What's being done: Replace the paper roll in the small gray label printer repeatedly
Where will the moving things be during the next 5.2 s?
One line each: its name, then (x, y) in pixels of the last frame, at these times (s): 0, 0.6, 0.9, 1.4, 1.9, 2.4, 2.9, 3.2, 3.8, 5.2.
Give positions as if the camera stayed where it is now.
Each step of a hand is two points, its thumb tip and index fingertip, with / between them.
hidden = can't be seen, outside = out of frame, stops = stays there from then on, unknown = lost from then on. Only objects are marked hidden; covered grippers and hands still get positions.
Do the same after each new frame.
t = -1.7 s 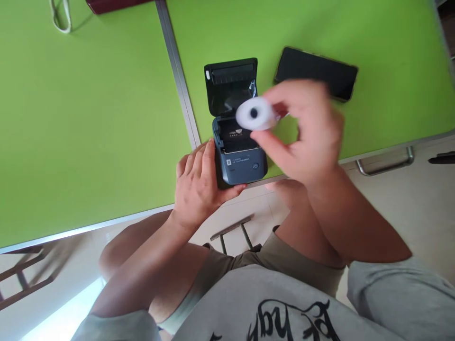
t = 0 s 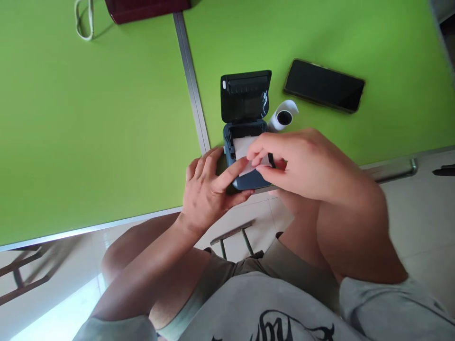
white paper roll with narrow core: (244, 146) hidden hidden hidden hidden hidden hidden (249, 141) (248, 143) (323, 102)
left hand: (254, 192)/(243, 156) (254, 196)/(247, 162) (256, 194)/(241, 154) (262, 195)/(236, 149) (256, 192)/(226, 143) stops
right hand: (267, 160)/(251, 162) (283, 104)/(293, 72) (267, 133)/(292, 155) (258, 146)/(290, 156) (271, 133)/(289, 160) (265, 133)/(288, 159) (262, 152)/(293, 145) (267, 109)/(290, 123) (250, 144)/(248, 142) (293, 131)/(304, 105)

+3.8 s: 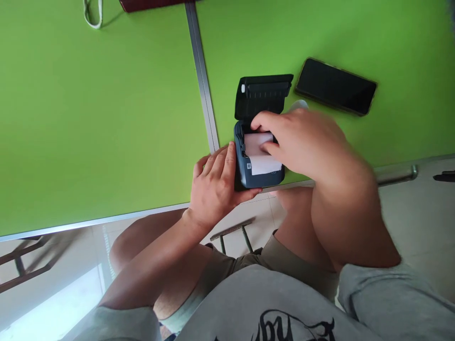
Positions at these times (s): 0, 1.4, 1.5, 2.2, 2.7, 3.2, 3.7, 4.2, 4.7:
white paper roll with narrow core: (257, 142) (333, 106) stops
white paper roll with wide black core: (299, 105) (299, 105) (291, 116) (289, 129) (292, 131) (293, 132) (277, 115) (263, 130) (256, 145)
left hand: (262, 190)/(235, 142) (264, 192)/(232, 142) (264, 192)/(232, 142) (264, 192)/(233, 140) (264, 192)/(233, 141) (261, 187)/(234, 140) (263, 189)/(233, 142) (263, 193)/(233, 142) (259, 190)/(251, 150)
right hand: (258, 143)/(257, 140) (303, 132)/(318, 106) (289, 133)/(295, 108) (286, 143)/(283, 125) (286, 143)/(284, 129) (290, 147)/(283, 119) (275, 128)/(274, 107) (268, 137)/(268, 140) (264, 158)/(268, 165)

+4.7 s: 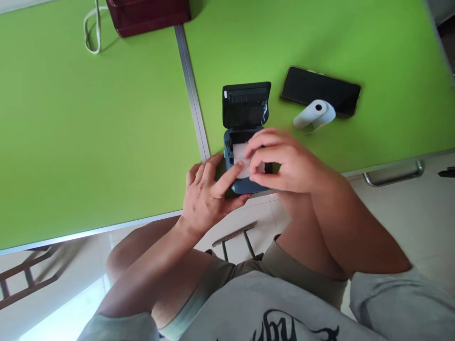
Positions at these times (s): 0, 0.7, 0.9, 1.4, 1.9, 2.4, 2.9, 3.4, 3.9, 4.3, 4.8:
white paper roll with wide black core: (242, 153) hidden hidden hidden hidden hidden (246, 149) (247, 152) (313, 131) (289, 126) (287, 128)
left hand: (251, 196)/(239, 158) (249, 195)/(245, 170) (251, 194)/(239, 159) (255, 194)/(224, 151) (251, 195)/(229, 153) (253, 195)/(225, 151) stops
right hand: (251, 165)/(256, 172) (264, 135)/(263, 111) (251, 151)/(244, 122) (269, 129)/(262, 119) (261, 135)/(256, 119) (258, 161)/(260, 129) (251, 135)/(253, 144) (250, 153)/(244, 143) (282, 140)/(293, 135) (277, 138)/(283, 116) (313, 121)/(332, 84)

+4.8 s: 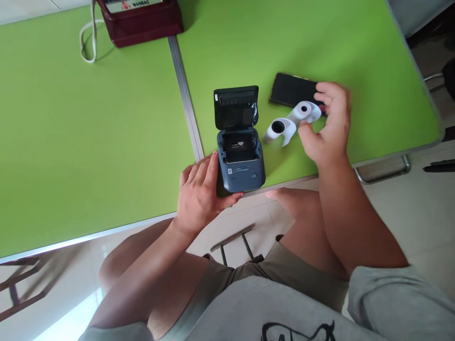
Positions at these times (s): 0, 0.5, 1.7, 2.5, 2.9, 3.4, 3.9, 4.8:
white paper roll with narrow core: (301, 113) (310, 107) (247, 141) (238, 153) (242, 152) hidden hidden hidden
left hand: (246, 196)/(219, 151) (247, 196)/(218, 150) (248, 195)/(220, 153) (248, 195)/(235, 158) (246, 196)/(241, 166) (245, 194)/(241, 167) (246, 193)/(236, 161) (245, 192)/(234, 160)
right hand: (301, 121)/(315, 87) (291, 120)/(318, 89) (245, 142)/(241, 140) (242, 168)/(249, 176) (255, 136)/(254, 112) (260, 128)/(278, 148) (249, 147)/(279, 156) (247, 148)/(277, 155)

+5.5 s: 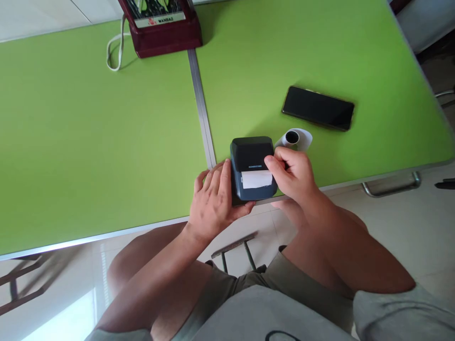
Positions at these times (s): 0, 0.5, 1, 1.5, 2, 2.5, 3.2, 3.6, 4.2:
white paper roll with narrow core: hidden hidden hidden (253, 154) (255, 161) (253, 159) (379, 113) (341, 125) (322, 123)
left hand: (256, 201)/(230, 161) (259, 208)/(231, 160) (261, 204)/(232, 160) (262, 209)/(231, 160) (260, 205)/(232, 160) stops
right hand: (264, 158)/(286, 174) (270, 150)/(285, 173) (264, 172)/(285, 164) (263, 140)/(263, 141) (261, 156)/(245, 140) (260, 155)/(248, 150) (371, 110)/(336, 76) (282, 140)/(276, 122) (315, 144)/(315, 121)

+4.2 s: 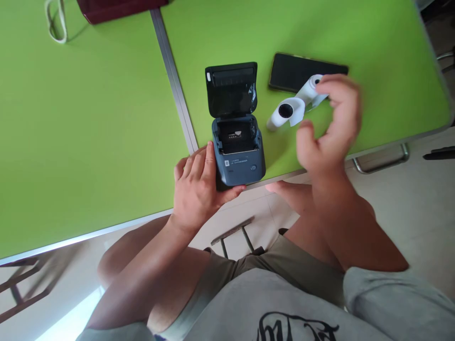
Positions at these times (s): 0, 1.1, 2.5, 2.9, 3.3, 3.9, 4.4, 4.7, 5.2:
white paper roll with wide black core: (282, 115) (242, 120) hidden hidden hidden hidden hidden (238, 139) (239, 142)
left hand: (248, 190)/(214, 138) (245, 187)/(213, 142) (243, 187)/(235, 158) (245, 187)/(231, 151) (248, 188)/(214, 144) (246, 190)/(217, 143) stops
right hand: (304, 118)/(303, 90) (249, 132)/(236, 96) (274, 96)/(267, 73) (237, 143)/(232, 120) (255, 125)/(246, 117) (249, 132)/(247, 113) (243, 155)/(246, 118) (252, 108)/(260, 100) (240, 143)/(228, 133)

